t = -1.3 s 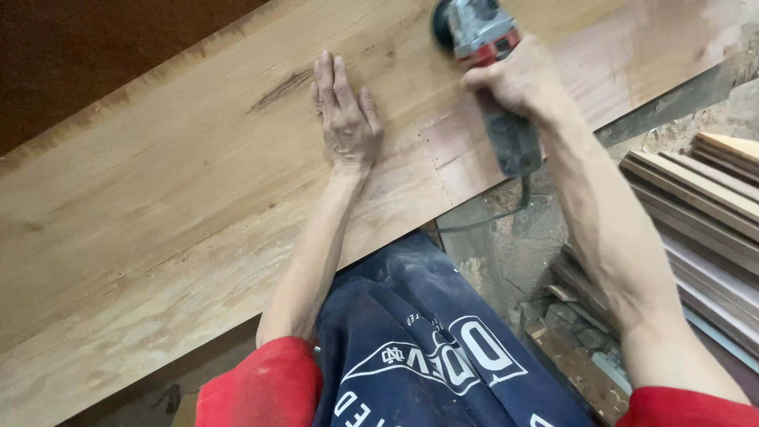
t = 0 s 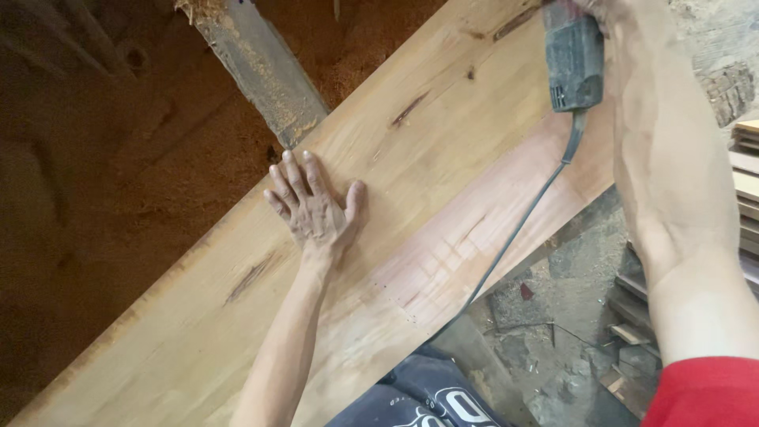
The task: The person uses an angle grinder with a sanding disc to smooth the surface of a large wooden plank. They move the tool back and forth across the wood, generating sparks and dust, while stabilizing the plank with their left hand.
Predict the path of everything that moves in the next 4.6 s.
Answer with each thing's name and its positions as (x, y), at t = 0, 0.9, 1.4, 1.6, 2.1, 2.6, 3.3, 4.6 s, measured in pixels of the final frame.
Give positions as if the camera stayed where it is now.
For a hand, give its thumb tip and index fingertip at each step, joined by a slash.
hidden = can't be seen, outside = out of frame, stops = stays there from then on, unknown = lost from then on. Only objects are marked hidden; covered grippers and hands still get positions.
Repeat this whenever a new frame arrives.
grey and red angle grinder: (572, 42) (511, 86) (283, 288) (277, 320) (368, 265) (298, 372) (434, 223) (209, 403)
left hand: (358, 186)/(302, 152) (318, 179)/(276, 159) (284, 334)/(243, 332) (283, 343)/(243, 339) (268, 369)/(220, 380) (279, 379)/(241, 380) (360, 308)/(313, 288) outside
right hand: (503, 19)/outside (475, 71)/(482, 62) (273, 314)/(269, 260) (272, 345)/(274, 289) (357, 280)/(360, 260) (301, 399)/(295, 345) (414, 236)/(413, 211) (207, 422)/(198, 396)

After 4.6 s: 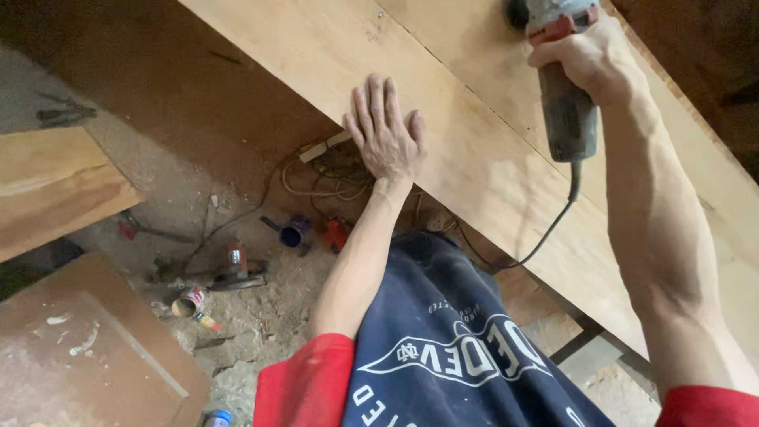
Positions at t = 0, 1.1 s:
grey and red angle grinder: (562, 62) (717, 261)
left hand: (417, 111)/(387, 79) (443, 153)/(423, 143)
right hand: (533, 61)/(548, 37) outside/(717, 230)

